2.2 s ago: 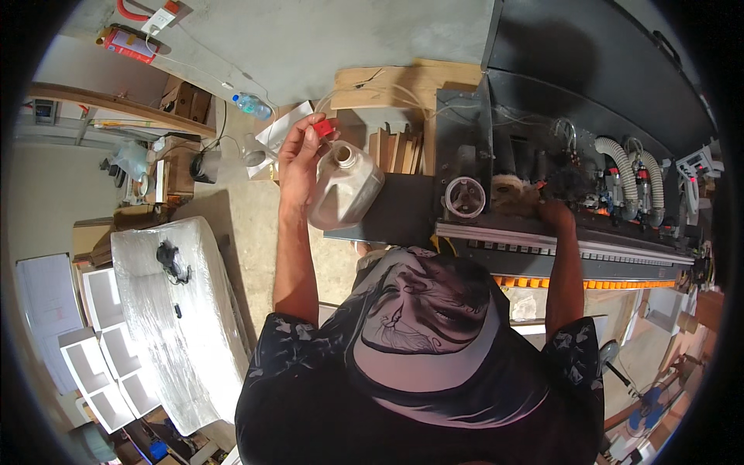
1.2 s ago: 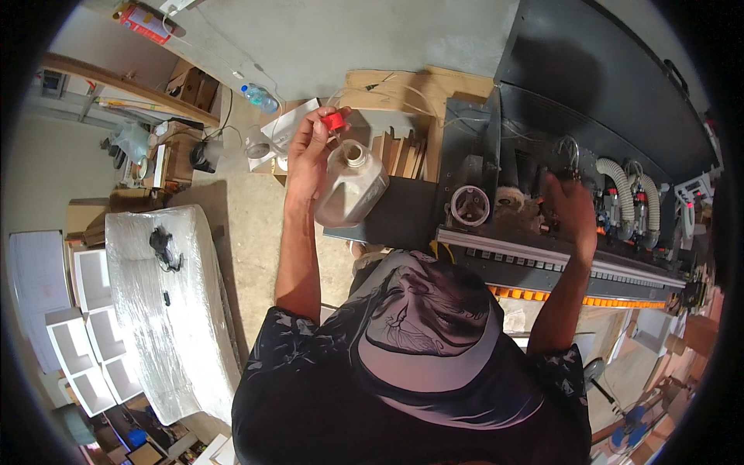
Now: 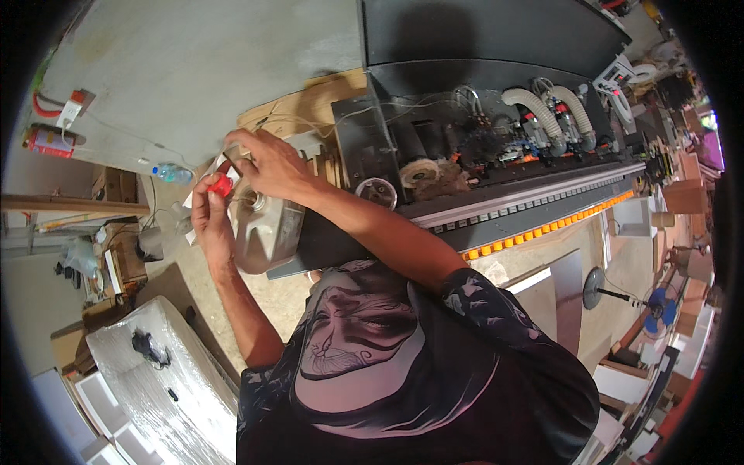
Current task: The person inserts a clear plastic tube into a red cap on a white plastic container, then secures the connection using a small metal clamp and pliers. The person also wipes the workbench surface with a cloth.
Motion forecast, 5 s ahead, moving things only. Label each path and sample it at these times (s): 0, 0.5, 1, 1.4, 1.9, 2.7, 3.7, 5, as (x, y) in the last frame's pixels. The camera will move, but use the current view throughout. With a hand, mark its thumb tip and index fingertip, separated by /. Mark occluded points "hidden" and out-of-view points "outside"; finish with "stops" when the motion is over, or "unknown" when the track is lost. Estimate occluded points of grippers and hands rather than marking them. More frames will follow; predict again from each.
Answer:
red plastic cap: (221, 185) (216, 186) (226, 170) (214, 167) (207, 162) (215, 161) (215, 163) (225, 172)
clear plastic tube: (236, 149) (227, 148) (242, 189) (239, 177) (242, 178) (251, 162) (257, 152) (269, 136)
left hand: (211, 193)/(216, 176) (209, 194)/(211, 177) (224, 171)/(224, 161) (215, 162)/(214, 154) (207, 159)/(208, 148) (220, 159)/(215, 146) (220, 161)/(214, 150) (228, 169)/(224, 167)
right hand: (243, 163)/(237, 143) (244, 146)/(249, 136) (258, 199)/(253, 193) (252, 192)/(251, 183) (250, 179)/(258, 181) (260, 162)/(270, 171) (262, 184)/(258, 182) (281, 133)/(278, 145)

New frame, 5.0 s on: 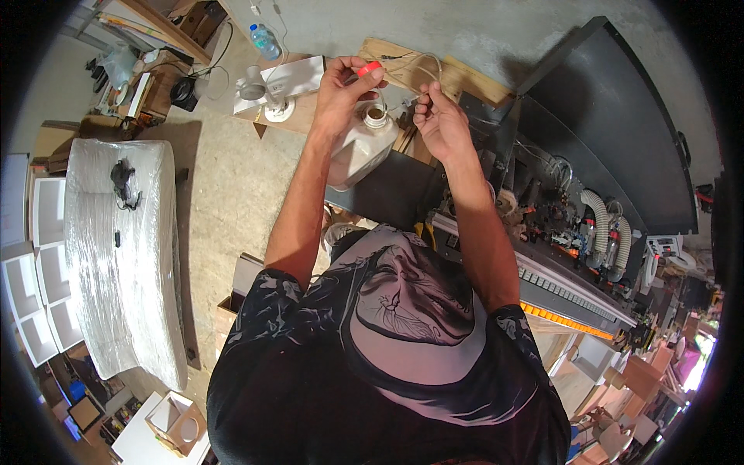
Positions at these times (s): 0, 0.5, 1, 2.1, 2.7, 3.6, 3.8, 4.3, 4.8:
red plastic cap: (370, 71) (368, 69) (366, 47) (369, 65) (358, 57) (373, 62) (374, 63) (372, 60) (367, 55)
clear plastic tube: (430, 77) (427, 86) (429, 76) (411, 75) (405, 71) (413, 76) (413, 74) (409, 72) (407, 70)
left hand: (378, 71)/(369, 66) (377, 69)/(366, 64) (373, 48)/(365, 43) (375, 65)/(370, 61) (359, 57)/(361, 53) (377, 64)/(375, 59) (379, 64)/(375, 59) (376, 65)/(371, 57) (369, 57)/(366, 51)
right hand: (437, 83)/(423, 89) (408, 108)/(400, 102) (390, 102)/(385, 99) (429, 72)/(420, 75) (417, 79)/(411, 81) (419, 81)/(417, 72) (417, 84)/(414, 70) (406, 81)/(397, 81) (394, 91)/(389, 81)

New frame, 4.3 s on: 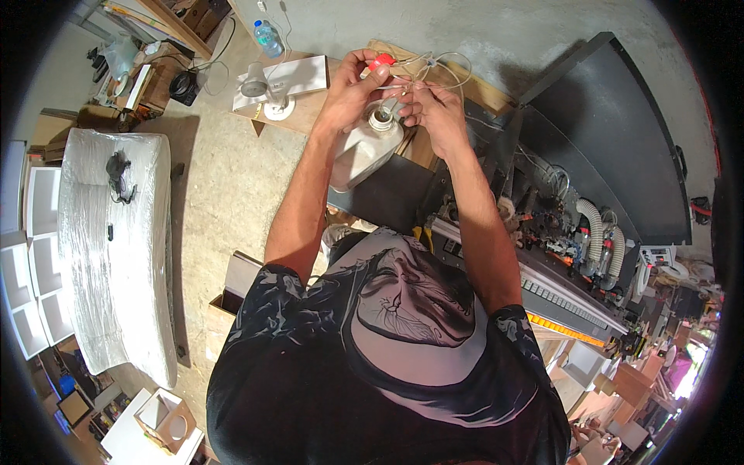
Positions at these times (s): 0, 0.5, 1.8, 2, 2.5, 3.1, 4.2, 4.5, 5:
left hand: (386, 67)/(380, 60) (379, 60)/(375, 54) (386, 77)/(379, 63) (390, 85)/(380, 64) (388, 95)/(391, 58) stops
right hand: (413, 85)/(404, 85) (401, 95)/(396, 84) (411, 79)/(411, 69) (410, 80)/(413, 69) (408, 73)/(410, 69) (404, 73)/(408, 70) stops

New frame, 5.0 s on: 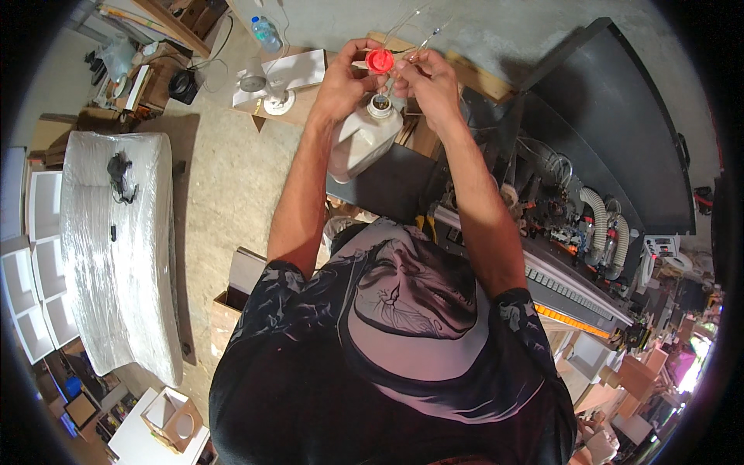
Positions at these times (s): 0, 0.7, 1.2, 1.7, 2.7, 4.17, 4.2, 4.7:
red plastic cap: (379, 62) (377, 60) (369, 48) (366, 47) (376, 66) (380, 81) (378, 84) (363, 59)
clear plastic tube: (403, 56) (404, 60) (408, 73) (403, 84) (410, 97) (449, 138) (449, 140) (408, 131)
left hand: (386, 81)/(380, 48) (385, 79)/(378, 45) (366, 52)/(363, 32) (356, 42)/(356, 34) (367, 63)/(367, 56) (381, 88)/(385, 65) (380, 90)/(383, 68) (360, 51)/(352, 23)
right hand: (400, 63)/(403, 62) (400, 71)/(399, 69) (390, 91)/(389, 84) (403, 107)/(415, 92) (428, 132)/(423, 123) (480, 121)/(477, 112) (477, 127)/(475, 118) (440, 140)/(435, 130)

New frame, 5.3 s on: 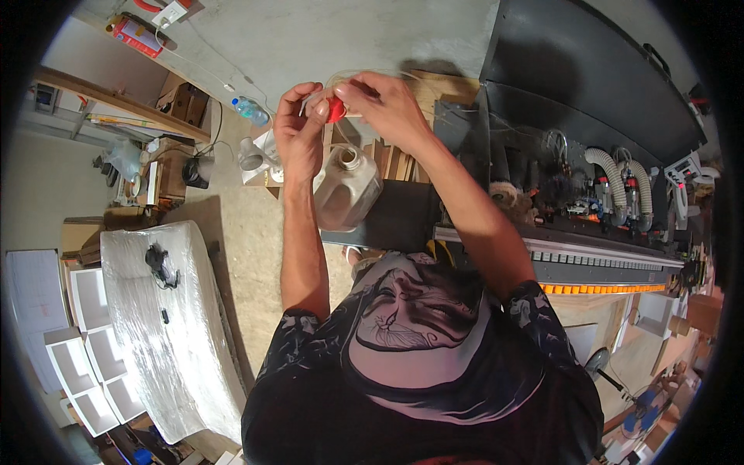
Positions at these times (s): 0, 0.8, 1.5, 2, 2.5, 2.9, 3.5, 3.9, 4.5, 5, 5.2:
red plastic cap: (334, 109) (355, 154) (358, 182) (379, 202) (396, 194) (406, 171) (383, 163) (367, 179) (384, 158) (422, 165) (404, 159)
clear plastic tube: (335, 86) (347, 130) (355, 154) (389, 165) (386, 207) (377, 186) (378, 175) (372, 187) (368, 148) (393, 147) (376, 152)
left hand: (324, 105)/(309, 86) (343, 146)/(335, 129) (352, 163)/(336, 139) (354, 170)/(357, 141) (323, 167)/(329, 153) (361, 197)/(368, 179) (366, 185)/(375, 171) (344, 183)/(349, 183) (328, 140)/(332, 137) (352, 137)/(354, 134) (346, 147)/(347, 141)
right hand: (342, 92)/(345, 91) (341, 113)/(350, 119) (349, 141)/(354, 146) (393, 195)/(392, 191) (391, 226)/(400, 210) (416, 185)/(410, 180) (387, 179)/(401, 172) (400, 182)/(422, 171) (400, 167)/(416, 154) (420, 171)/(435, 161) (403, 177)/(422, 157)

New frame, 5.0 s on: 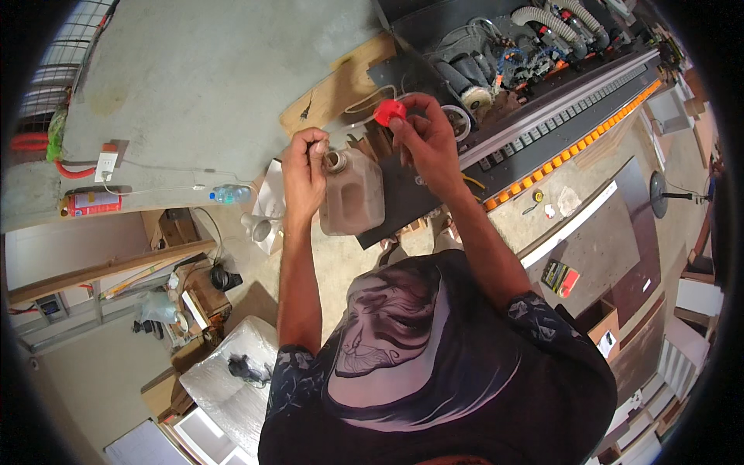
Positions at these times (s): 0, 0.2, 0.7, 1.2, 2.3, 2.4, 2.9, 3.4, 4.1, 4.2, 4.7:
red plastic cap: (389, 113) (373, 120) (365, 144) hidden (342, 161) stops
clear plastic tube: (359, 123) (349, 139) (402, 168) (413, 155) (437, 184) (438, 191) (427, 197) (418, 196) (413, 195) (417, 193) (422, 217)
left hand: (322, 141)/(322, 138) (324, 155)/(321, 150) (375, 158)/(376, 125) (373, 127)/(375, 119) (422, 185)/(433, 177) (420, 192)/(433, 182) (419, 196)/(419, 194) (410, 190)/(407, 193) (409, 186)/(405, 199) (410, 193)/(408, 197) (403, 217)/(407, 214)
right hand: (395, 124)/(399, 108) (385, 139)/(388, 114) (410, 168)/(407, 139) (433, 204)/(433, 200) (438, 196)/(442, 193) (438, 197)/(437, 204) (429, 201)/(431, 209) (416, 209)/(422, 195) (424, 205)/(426, 195) (420, 204)/(425, 188) (422, 218)/(440, 229)

